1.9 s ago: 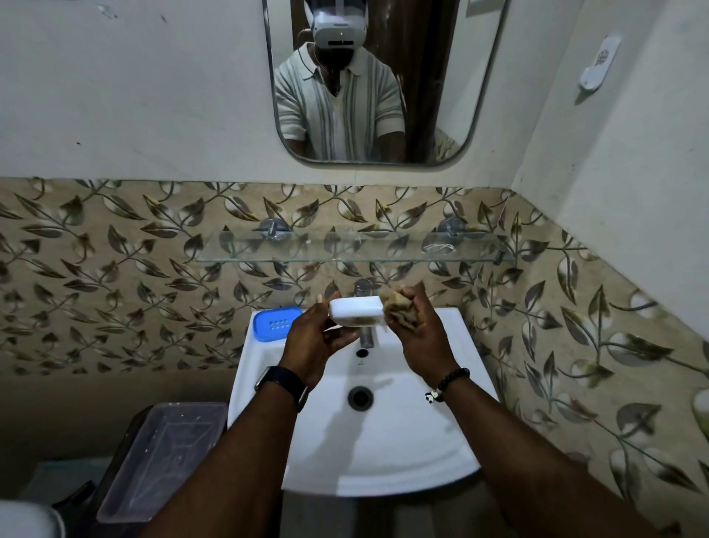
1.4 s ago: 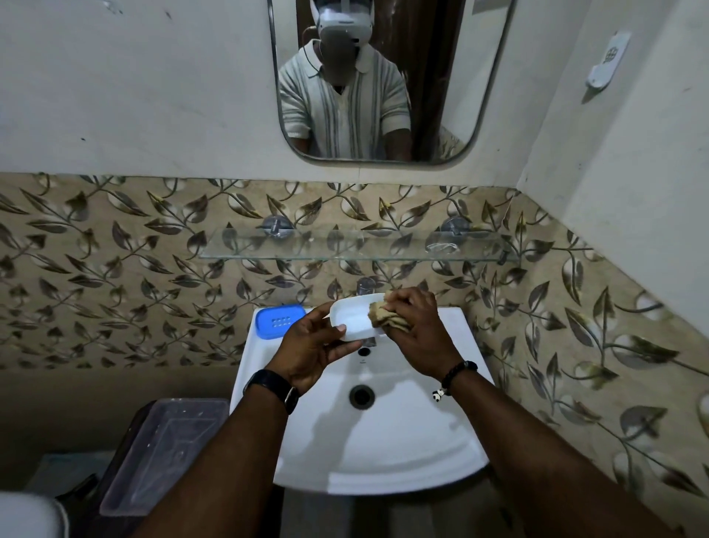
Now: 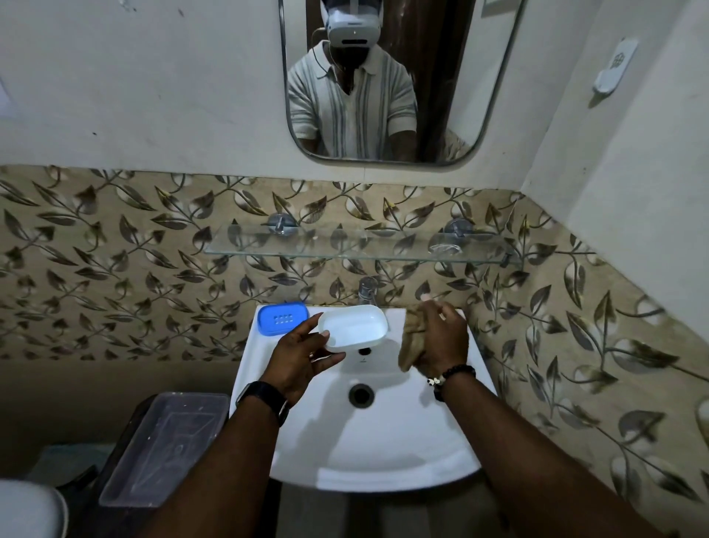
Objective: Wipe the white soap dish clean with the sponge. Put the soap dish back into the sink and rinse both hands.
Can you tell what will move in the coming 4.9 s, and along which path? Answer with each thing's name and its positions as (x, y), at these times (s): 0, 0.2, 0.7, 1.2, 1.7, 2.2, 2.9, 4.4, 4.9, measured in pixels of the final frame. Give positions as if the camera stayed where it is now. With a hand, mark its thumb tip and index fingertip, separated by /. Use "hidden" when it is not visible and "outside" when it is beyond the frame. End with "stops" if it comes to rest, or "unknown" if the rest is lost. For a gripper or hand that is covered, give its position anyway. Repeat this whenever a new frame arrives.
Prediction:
white patterned soap dish lid: (352, 327) (355, 331) (352, 332) (359, 346) (351, 352) (354, 351) (370, 331) (321, 324) (328, 323)
olive-brown sponge cloth: (412, 337) (390, 371) (393, 370) (439, 330) (430, 327) (437, 328) (429, 320) (443, 326) (443, 326)
left hand: (329, 336)/(329, 319) (332, 336)/(331, 321) (326, 341)/(320, 327) (335, 345)/(336, 334) (332, 345)/(333, 333) (336, 344)/(338, 332) (350, 326)/(349, 316) (315, 331)/(306, 333) (320, 330)/(310, 329)
right hand: (425, 301)/(418, 317) (384, 334)/(385, 345) (392, 333)/(401, 356) (455, 329)/(457, 305) (448, 326)/(447, 305) (428, 343)/(449, 321) (439, 311)/(437, 305) (337, 323)/(338, 325) (336, 323)/(336, 326)

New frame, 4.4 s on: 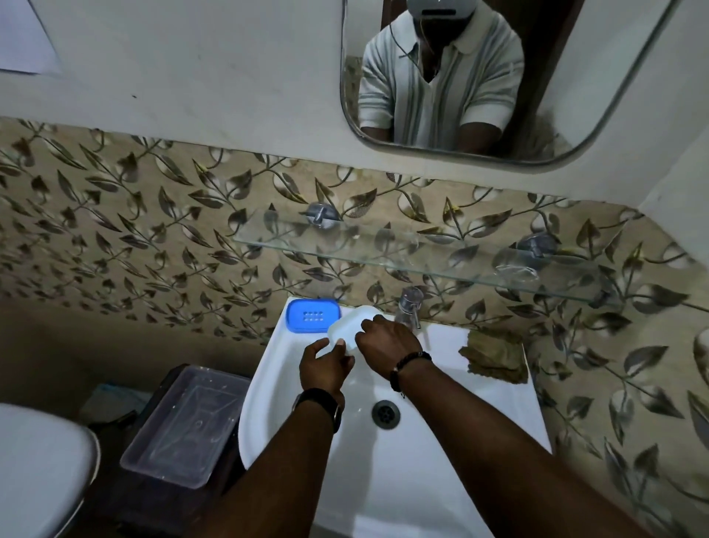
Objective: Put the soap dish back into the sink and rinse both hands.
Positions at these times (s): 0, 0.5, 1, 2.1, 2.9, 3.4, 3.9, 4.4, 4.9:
white patterned soap dish lid: (353, 327) (361, 326) (361, 327) (358, 325) (359, 323) (363, 326) (363, 326) (361, 325) (367, 336)
left hand: (343, 342)/(333, 341) (350, 338)/(339, 334) (346, 340)/(338, 338) (341, 342)/(346, 339) (364, 361)/(370, 357) (379, 364)/(386, 365) (374, 379)/(378, 382) (359, 360)/(356, 341) (342, 355)/(353, 350)
right hand: (369, 338)/(370, 339) (368, 334)/(368, 336) (370, 333)/(369, 334) (377, 353)/(372, 348) (390, 357)/(387, 368) (407, 371)/(399, 375) (398, 397)/(388, 396) (392, 419)/(383, 396) (414, 420)/(409, 401)

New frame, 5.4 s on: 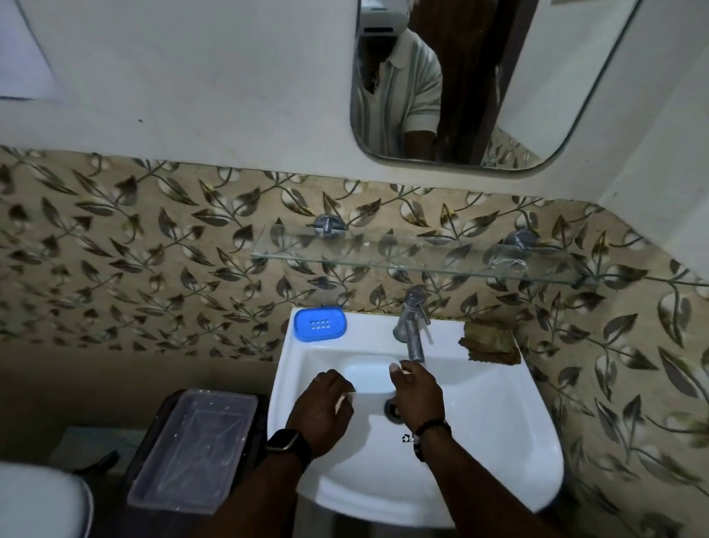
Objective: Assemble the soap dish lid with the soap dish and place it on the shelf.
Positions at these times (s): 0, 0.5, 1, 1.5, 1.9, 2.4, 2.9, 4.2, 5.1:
white patterned soap dish lid: (368, 375) (322, 354) (282, 369) (286, 370) (310, 352) (346, 360) (352, 363) (386, 327) (393, 335)
blue slotted soap dish base: (320, 324) (320, 324) (320, 323) (327, 326) (348, 347) (361, 354) (366, 357) (388, 350) (393, 361)
left hand: (348, 395)/(350, 393) (299, 356)/(301, 352) (254, 375)/(260, 367) (260, 376)/(266, 369) (292, 356)/(294, 347) (328, 359)/(331, 344) (335, 359)/(344, 350) (367, 326)/(361, 308) (369, 327)/(371, 315)
right hand: (394, 364)/(393, 369) (353, 341)/(348, 342) (337, 346)/(323, 324) (348, 335)/(342, 316) (371, 326)/(360, 320) (387, 328)/(376, 331) (396, 332)/(385, 339) (408, 334)/(416, 310) (419, 324)/(410, 323)

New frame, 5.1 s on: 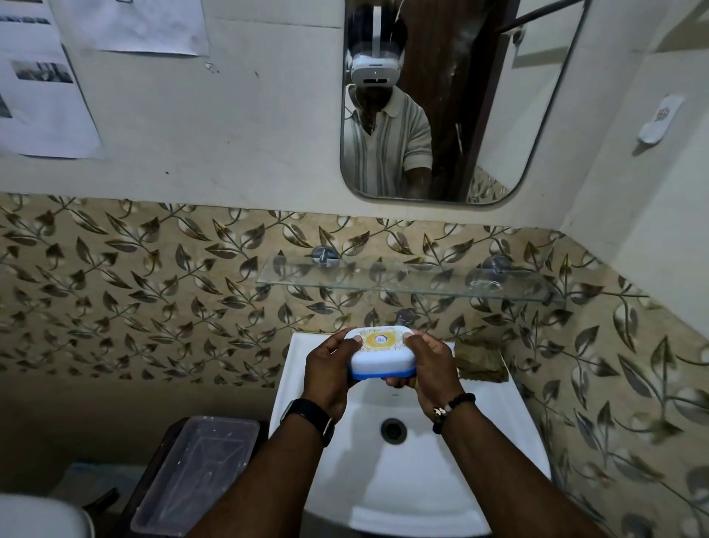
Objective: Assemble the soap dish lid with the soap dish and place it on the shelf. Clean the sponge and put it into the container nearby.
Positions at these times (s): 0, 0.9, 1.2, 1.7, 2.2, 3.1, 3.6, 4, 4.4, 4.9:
white patterned soap dish lid: (381, 349) (405, 268) (416, 246) (412, 267) stops
blue slotted soap dish base: (382, 374) (403, 295) (416, 269) (412, 286) stops
olive-brown sponge cloth: (480, 362) (480, 362) (480, 362) (480, 362) (480, 362) (481, 356) (482, 359) (502, 354) (424, 337) (254, 385)
left hand: (358, 341)/(360, 331) (383, 259)/(379, 253) (412, 246)/(395, 235) (411, 262)/(388, 259) (454, 309)/(449, 291) (471, 378)/(476, 349) (468, 393)/(478, 387) (498, 357)/(497, 355) (405, 351)/(411, 337) (238, 406)/(237, 384)
right hand: (403, 338)/(395, 338) (415, 284)/(435, 256) (426, 255)/(441, 236) (421, 270)/(432, 265) (479, 293)/(481, 288) (483, 380)/(492, 349) (492, 391)/(486, 384) (514, 356)/(507, 348) (442, 334)/(435, 321) (292, 383)/(259, 371)

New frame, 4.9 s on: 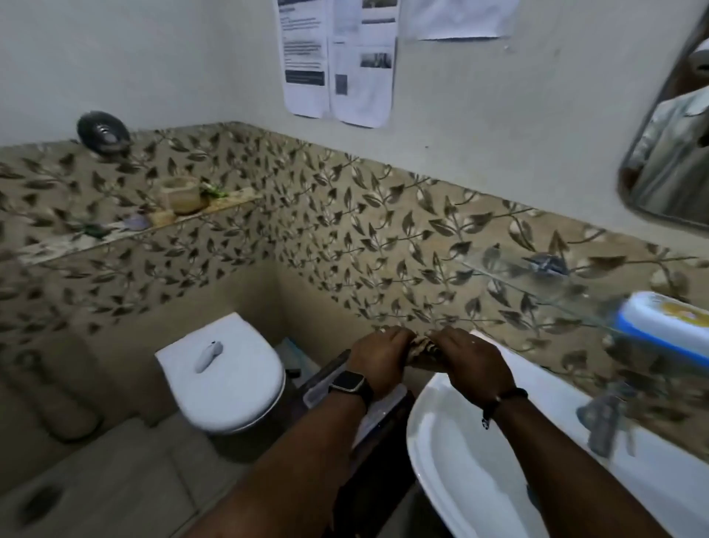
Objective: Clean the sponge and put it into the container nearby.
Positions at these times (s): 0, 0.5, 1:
olive-brown sponge cloth: (423, 351) (367, 347) (356, 356)
left hand: (405, 359)/(411, 342) (352, 355)/(359, 346) (346, 367)/(351, 359)
right hand: (457, 369)/(433, 342) (383, 345)/(377, 340) (366, 359)/(364, 356)

